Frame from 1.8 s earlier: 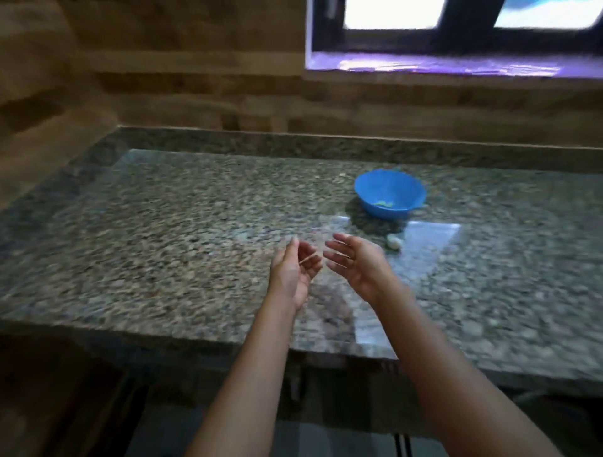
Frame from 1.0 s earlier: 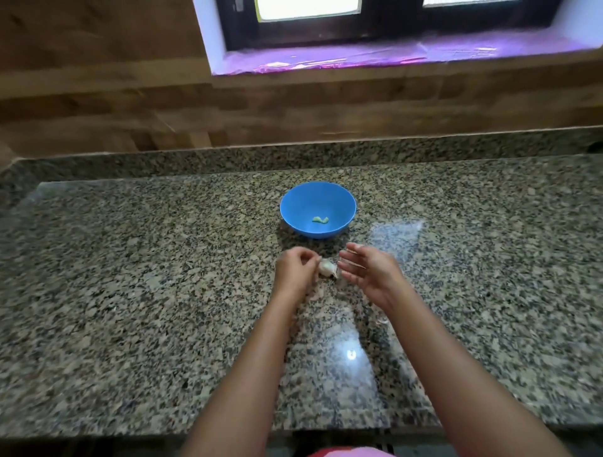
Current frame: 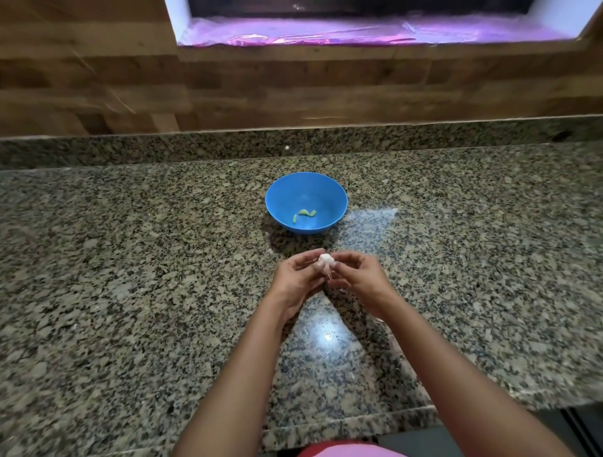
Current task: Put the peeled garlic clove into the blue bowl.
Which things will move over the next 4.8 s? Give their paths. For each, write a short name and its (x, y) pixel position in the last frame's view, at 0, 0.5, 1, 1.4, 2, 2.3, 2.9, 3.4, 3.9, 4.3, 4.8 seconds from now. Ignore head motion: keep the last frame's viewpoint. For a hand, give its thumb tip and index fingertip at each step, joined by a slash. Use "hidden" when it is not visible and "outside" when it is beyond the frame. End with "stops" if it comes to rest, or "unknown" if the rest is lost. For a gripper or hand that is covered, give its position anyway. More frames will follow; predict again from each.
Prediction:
white garlic bulb: (326, 262) (342, 253) (341, 254) (342, 258) (320, 266) (313, 274) stops
small garlic clove: hidden hidden hidden hidden (362, 265) (376, 287) (372, 286) (371, 291) (364, 283) (356, 277) (366, 282)
left hand: (325, 265)/(326, 252) (339, 249)/(339, 243) (342, 251)/(337, 246) (342, 252)/(338, 250) (325, 260)/(322, 254) (343, 289)/(334, 266) (373, 303)/(352, 274) (362, 292)/(356, 276) (360, 273)/(364, 286) (349, 268)/(355, 285) (362, 274)/(364, 288)
right hand: (330, 264)/(328, 261) (339, 253)/(339, 246) (339, 256)/(340, 249) (342, 257)/(338, 247) (362, 271)/(355, 270) (378, 288)/(376, 287) (369, 283)/(376, 282) (375, 289)/(373, 293) (378, 290)/(372, 291) (370, 290)/(384, 287) (370, 286)/(362, 284)

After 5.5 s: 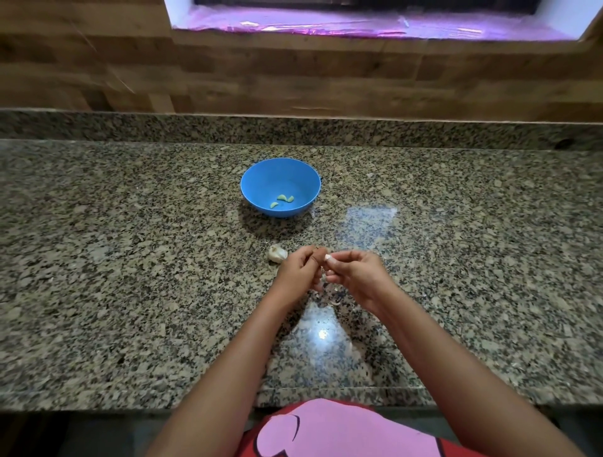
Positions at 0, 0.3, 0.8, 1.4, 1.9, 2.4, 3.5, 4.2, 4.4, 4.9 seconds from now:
small garlic clove: (327, 257) (331, 257) (331, 254) (335, 262) (336, 262) (337, 265) (338, 260) (339, 257) (346, 260) (343, 256)
left hand: (325, 249)/(327, 262) (331, 253)/(339, 265) (328, 244)/(334, 261) (333, 266)/(335, 267) (336, 265)/(336, 264) (329, 268)/(331, 262) (338, 263)/(338, 261) (335, 253)/(337, 256) (333, 263)/(337, 259) (347, 259)/(343, 258)
right hand: (327, 263)/(325, 260) (333, 267)/(333, 267) (333, 258)/(333, 256) (337, 265)/(335, 259) (335, 266)/(335, 263) (341, 265)/(339, 260) (336, 267)/(335, 258) (339, 264)/(339, 256) (346, 268)/(342, 259) (346, 262)/(341, 257)

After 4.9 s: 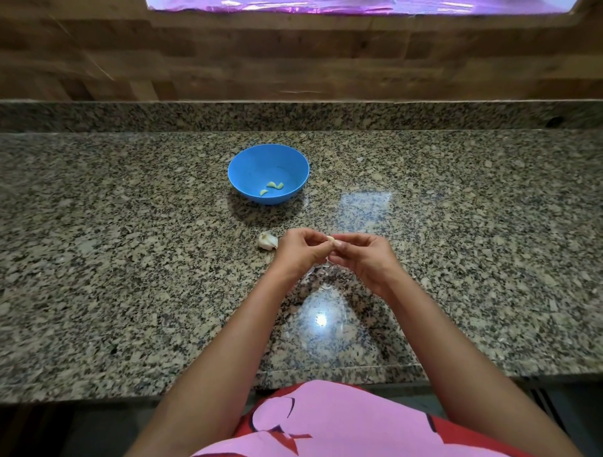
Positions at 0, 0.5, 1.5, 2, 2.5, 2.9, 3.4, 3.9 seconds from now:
small garlic clove: (332, 240) (332, 244) (337, 248) (311, 228) (291, 232) stops
bits of garlic skin: hidden hidden (329, 259) (310, 258) (324, 273) (333, 268) (290, 272) (325, 282)
left hand: (336, 243)/(332, 243) (333, 244)/(330, 244) (331, 255)/(320, 252) (309, 256)/(308, 250) (345, 280)/(310, 242) (328, 276)/(327, 257) (289, 267)/(282, 252) (326, 327)/(262, 278)
right hand: (334, 246)/(330, 242) (337, 247)/(331, 242) (340, 249)/(339, 247) (308, 227)/(317, 234) (317, 227)/(323, 232) (335, 262)/(330, 246) (299, 294)/(285, 267) (328, 279)/(319, 276)

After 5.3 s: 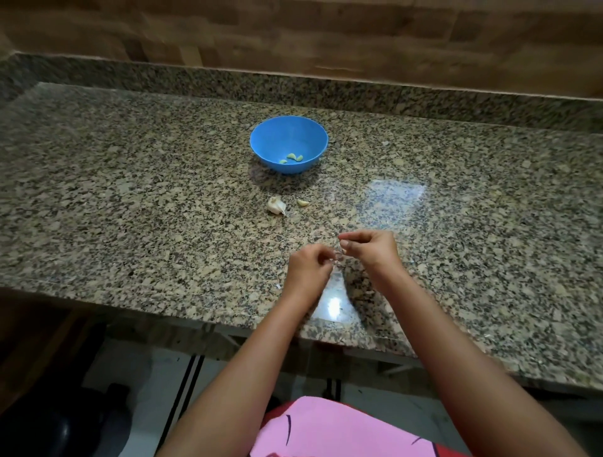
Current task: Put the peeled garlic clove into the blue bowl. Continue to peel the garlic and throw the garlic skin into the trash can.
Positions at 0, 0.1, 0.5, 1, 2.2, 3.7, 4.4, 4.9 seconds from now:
small garlic clove: (302, 203) (302, 203) (302, 203) hidden hidden (307, 201) (304, 141) (284, 163)
bits of garlic skin: (339, 251) (312, 244) (62, 297) outside hidden hidden hidden hidden
left hand: (329, 259)/(335, 253) (300, 253)/(303, 247) (30, 319)/(9, 315) outside outside (253, 182)/(256, 183) (263, 176)/(270, 178) (267, 193)/(276, 191)
right hand: (339, 244)/(337, 238) (313, 243)/(310, 237) (55, 298)/(50, 294) outside outside (298, 200)/(296, 196) (295, 130)/(302, 131) (278, 196)/(288, 195)

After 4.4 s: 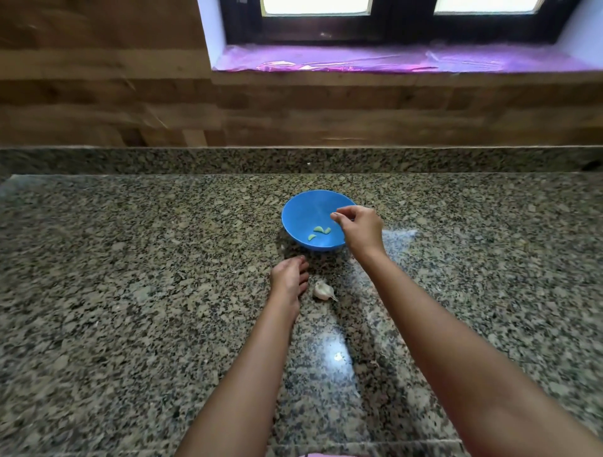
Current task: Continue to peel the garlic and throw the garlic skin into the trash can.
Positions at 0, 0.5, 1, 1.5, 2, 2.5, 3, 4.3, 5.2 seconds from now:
white garlic bulb: (324, 291) (323, 289) (328, 280) (331, 279) (332, 279) (320, 281) (313, 286) stops
small garlic clove: (334, 216) (317, 240) stops
unpeeled garlic clove: hidden hidden hidden hidden hidden (354, 292) (361, 310) (349, 300) (358, 295)
left hand: (300, 259)/(304, 257) (306, 276)/(314, 272) (327, 286)/(329, 272) (332, 283)/(332, 269) (329, 281)/(331, 269) (324, 280)/(319, 266) (344, 318)/(341, 295) (341, 295)/(345, 302) (355, 287)/(356, 292)
right hand: (333, 211)/(337, 210) (324, 281)/(331, 276) (336, 286)/(330, 286) (330, 281)/(327, 274) (333, 278)/(329, 272) (354, 295)/(350, 293) (357, 306)/(360, 306) (360, 312)/(367, 316) (361, 300)/(357, 304)

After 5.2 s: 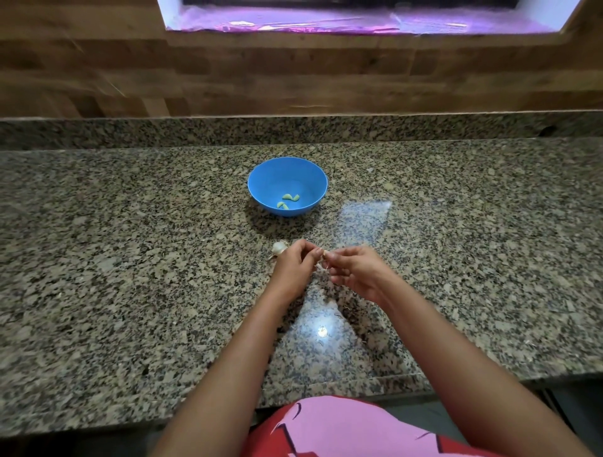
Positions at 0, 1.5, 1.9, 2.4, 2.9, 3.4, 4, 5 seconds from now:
unpeeled garlic clove: (322, 253) (323, 248) (316, 255) (324, 266) (340, 271) (342, 278) hidden (329, 266)
left hand: (319, 247)/(321, 252) (328, 228)/(331, 246) (313, 240)/(315, 259) (321, 261)/(327, 269) (320, 263)/(322, 261) (322, 276)/(322, 259) (322, 275)/(324, 260) (328, 269)/(325, 270)
right hand: (324, 257)/(321, 262) (327, 244)/(325, 252) (322, 269)/(321, 273) (322, 269)/(315, 254) (343, 273)/(341, 270) (343, 280)/(342, 277) (346, 270)/(341, 271) (330, 263)/(325, 259)

